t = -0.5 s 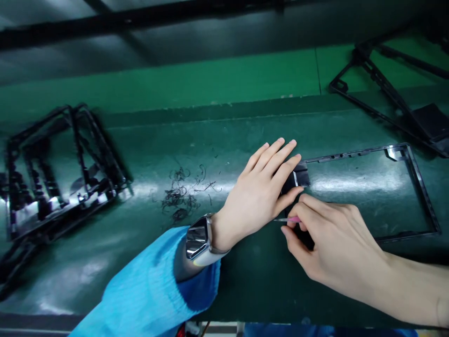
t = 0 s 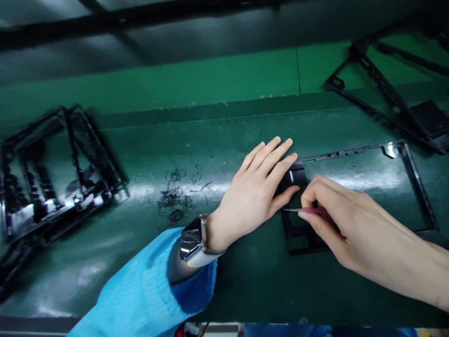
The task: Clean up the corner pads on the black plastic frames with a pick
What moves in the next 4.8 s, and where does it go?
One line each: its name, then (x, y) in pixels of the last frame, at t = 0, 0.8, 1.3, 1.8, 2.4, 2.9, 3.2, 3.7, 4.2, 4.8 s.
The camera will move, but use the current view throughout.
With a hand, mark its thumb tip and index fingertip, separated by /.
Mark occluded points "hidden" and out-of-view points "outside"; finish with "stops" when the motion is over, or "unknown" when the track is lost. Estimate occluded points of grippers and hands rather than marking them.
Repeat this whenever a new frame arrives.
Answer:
pink-handled metal pick: (307, 211) (296, 235) (309, 228) (293, 232) (293, 234) (294, 238) (294, 238) (293, 238) (294, 239) (309, 224)
right hand: (307, 210)/(311, 222) (321, 230)/(305, 239) (313, 231)/(303, 239) (310, 231)/(305, 240) (310, 232)/(306, 242) (312, 234)/(304, 243) (312, 233)/(303, 242) (311, 232)/(303, 242) (312, 235)/(305, 245) (310, 225)/(301, 228)

